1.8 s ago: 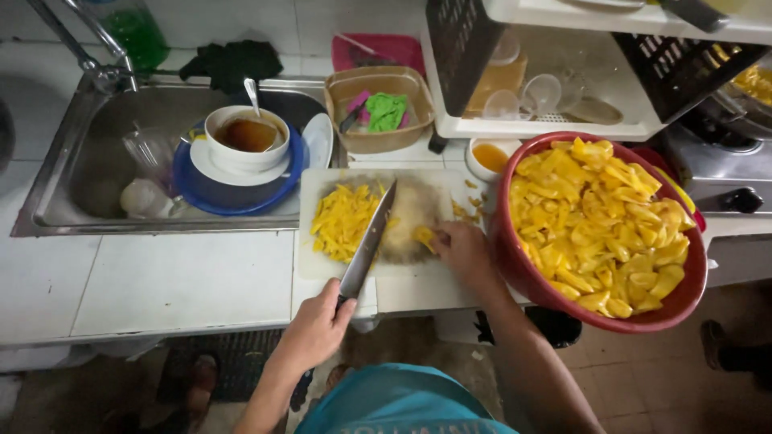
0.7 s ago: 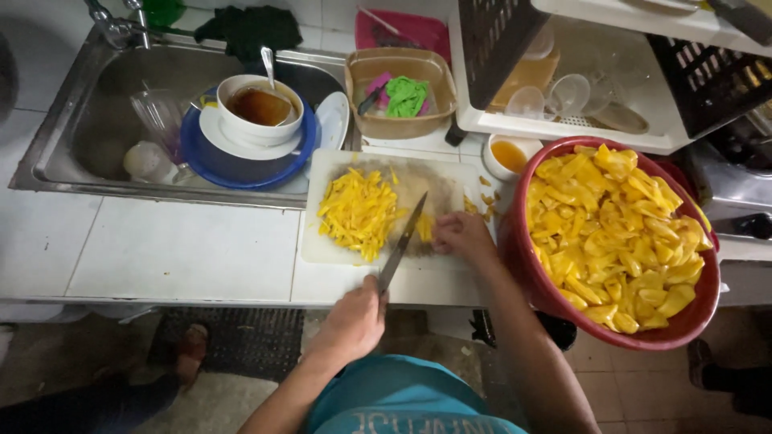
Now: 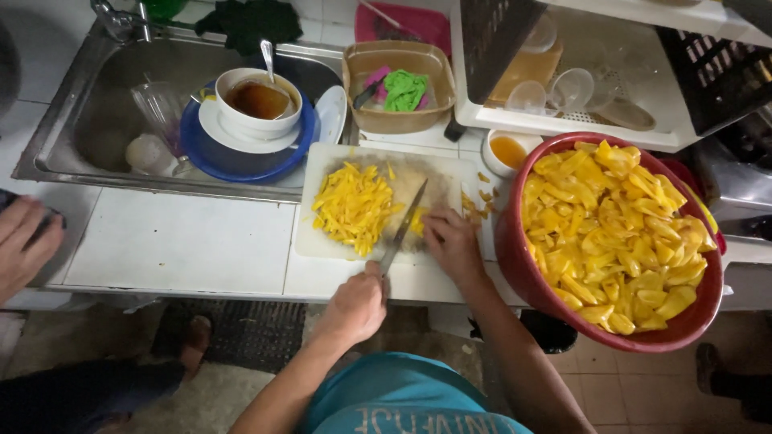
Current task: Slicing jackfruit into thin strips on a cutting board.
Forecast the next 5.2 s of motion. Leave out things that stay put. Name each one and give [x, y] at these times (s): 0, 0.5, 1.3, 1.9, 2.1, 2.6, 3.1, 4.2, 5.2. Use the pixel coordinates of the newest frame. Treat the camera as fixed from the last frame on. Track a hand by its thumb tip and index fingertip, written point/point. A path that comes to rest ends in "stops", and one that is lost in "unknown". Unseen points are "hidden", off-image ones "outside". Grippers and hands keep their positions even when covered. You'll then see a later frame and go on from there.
large kitchen knife: [403, 228] [416, 219] [425, 199] [431, 196] [423, 184] [428, 188] [429, 195] [442, 205] [412, 216]
left hand: [374, 294]/[373, 279] [388, 283]/[383, 268] [406, 260]/[397, 243] [413, 239]/[404, 228] [399, 243]/[390, 225] [398, 233]/[394, 225] [400, 245]/[393, 242] [412, 261]/[408, 249] [392, 271]/[387, 250]
right hand: [426, 231]/[423, 218] [431, 238]/[429, 224] [435, 236]/[434, 227] [436, 234]/[436, 229] [435, 235]/[435, 226] [437, 233]/[437, 225] [437, 230]/[438, 224] [437, 235]/[438, 229] [434, 236]/[427, 210]

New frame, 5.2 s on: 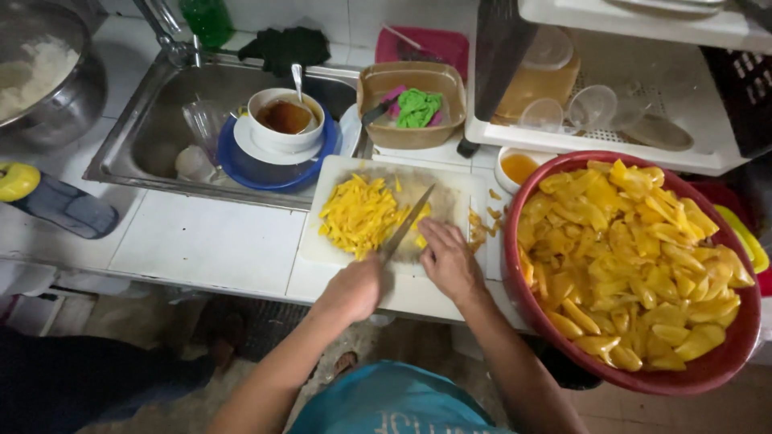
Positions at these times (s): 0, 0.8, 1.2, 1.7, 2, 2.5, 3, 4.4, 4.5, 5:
large kitchen knife: [404, 228] [421, 220] [407, 219] [429, 220] [431, 212] [426, 212] [327, 194] [383, 219] [388, 223] [402, 214]
left hand: [380, 281]/[378, 260] [404, 273]/[396, 265] [389, 272]/[377, 263] [398, 266]/[398, 262] [403, 260]/[400, 249] [405, 250]/[402, 245] [316, 244]/[308, 240] [356, 264]/[345, 259] [361, 267]/[355, 256] [379, 263]/[366, 252]
right hand: [428, 249]/[421, 222] [426, 253]/[422, 225] [427, 248]/[429, 232] [430, 247]/[429, 239] [431, 248]/[432, 242] [432, 248]/[434, 241] [401, 220]/[399, 204] [579, 188]/[582, 185] [562, 182]/[574, 189] [588, 185]/[595, 183]

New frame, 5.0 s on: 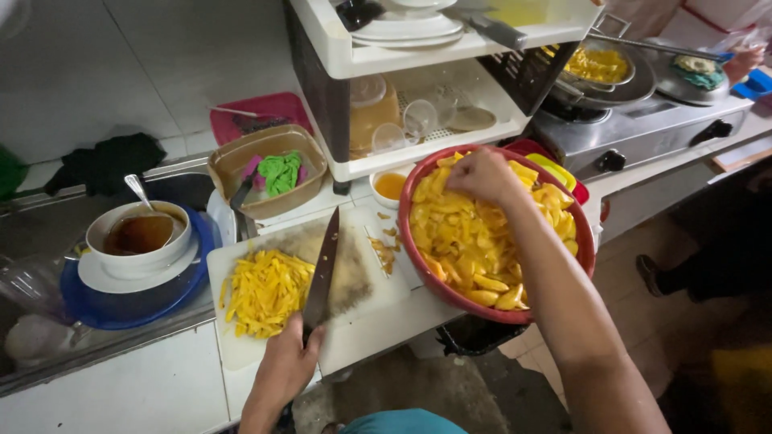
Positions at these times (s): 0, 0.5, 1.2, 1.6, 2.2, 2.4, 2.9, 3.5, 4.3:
large kitchen knife: [321, 275] [310, 276] [286, 292] [308, 293] [334, 285] [334, 289] [336, 268] [342, 259] [349, 263]
left hand: [322, 330]/[304, 327] [313, 331]/[297, 334] [290, 349]/[273, 349] [302, 350]/[289, 349] [302, 346]/[300, 333] [297, 347]/[298, 336] [309, 331]/[308, 321] [321, 308]/[319, 298] [331, 306]/[331, 300]
right hand: [449, 183]/[452, 180] [463, 171]/[463, 172] [345, 295]/[336, 268] [342, 309]/[334, 294] [347, 307]/[340, 298] stops

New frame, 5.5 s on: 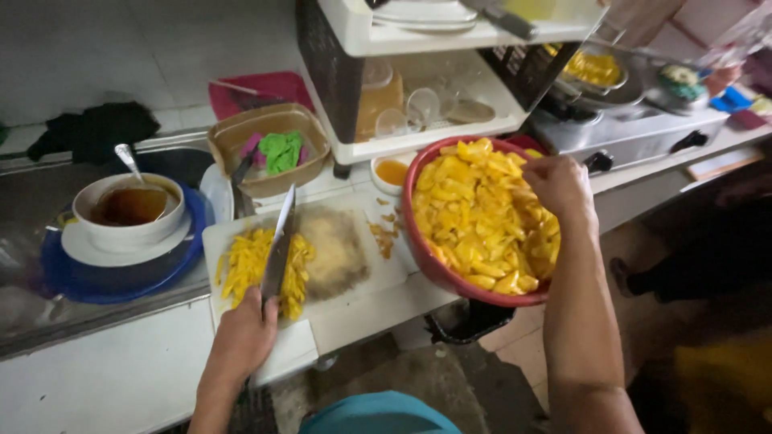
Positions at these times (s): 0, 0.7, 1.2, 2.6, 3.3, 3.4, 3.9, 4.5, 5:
large kitchen knife: [279, 247] [289, 250] [301, 237] [318, 249] [315, 251] [316, 248] [278, 263] [288, 282] [320, 279]
yellow jackfruit piece: hidden hidden hidden hidden [526, 225] [540, 229] [348, 255] [338, 260] [334, 266]
left hand: [275, 302]/[260, 300] [285, 301]/[270, 309] [298, 290]/[281, 291] [313, 302]/[295, 307] [311, 302]/[291, 306] [309, 303]/[291, 306] [276, 320]/[261, 319] [285, 346]/[283, 345] [320, 341]/[309, 337]
right hand: [527, 174]/[528, 167] [568, 171]/[569, 160] [515, 327]/[517, 315] [565, 208]/[564, 209] [515, 235]/[529, 234] [535, 228]/[543, 230] [347, 268]/[360, 252] [356, 264]/[353, 257] [345, 272]/[334, 254]

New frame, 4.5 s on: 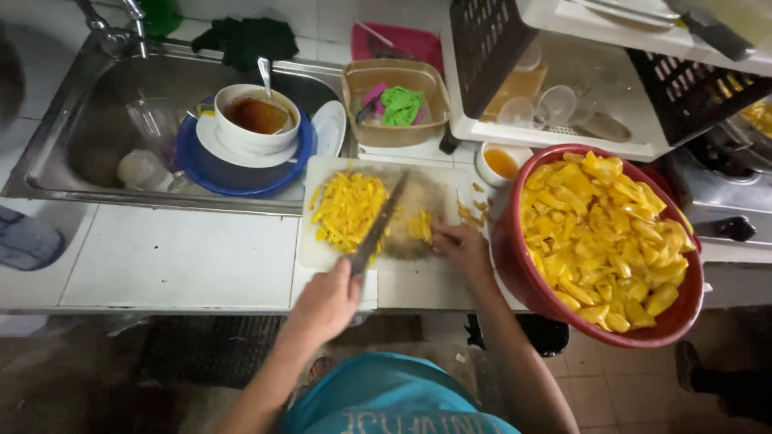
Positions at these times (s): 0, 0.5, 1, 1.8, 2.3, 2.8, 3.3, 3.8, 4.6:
large kitchen knife: [378, 227] [402, 236] [403, 227] [413, 224] [417, 200] [418, 193] [431, 213] [433, 192] [429, 195]
left hand: [357, 282]/[353, 281] [384, 291]/[375, 284] [384, 293]/[378, 278] [387, 290]/[380, 270] [398, 255]/[387, 247] [406, 238]/[402, 230] [403, 274]/[397, 250] [409, 241]/[407, 222] [402, 249]/[398, 245]
right hand: [435, 236]/[434, 228] [423, 239]/[420, 218] [434, 240]/[419, 226] [437, 239]/[421, 227] [441, 240]/[426, 225] [439, 240]/[427, 227] [434, 236]/[429, 227] stops

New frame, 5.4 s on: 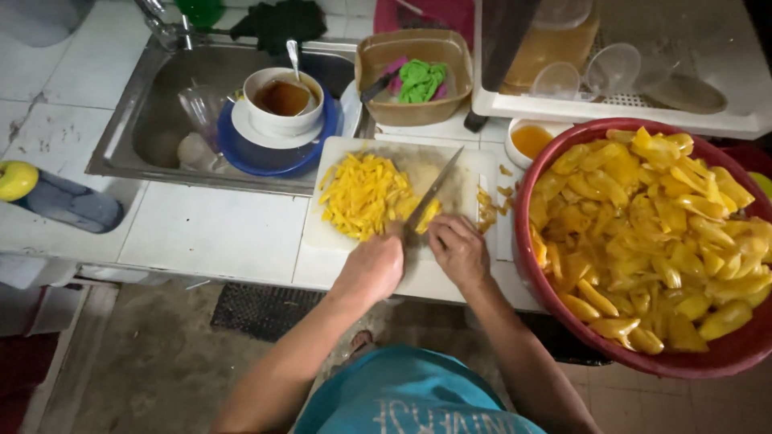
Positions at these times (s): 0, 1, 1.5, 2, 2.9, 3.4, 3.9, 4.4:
large kitchen knife: [431, 194] [434, 201] [443, 197] [417, 192] [434, 187] [414, 196] [435, 203] [437, 204]
left hand: [391, 254]/[389, 250] [404, 247]/[402, 239] [403, 249]/[402, 242] [377, 246]/[374, 230] [402, 230]/[399, 228] [399, 241]/[395, 242] [397, 254]/[394, 244] [397, 257]/[396, 243]

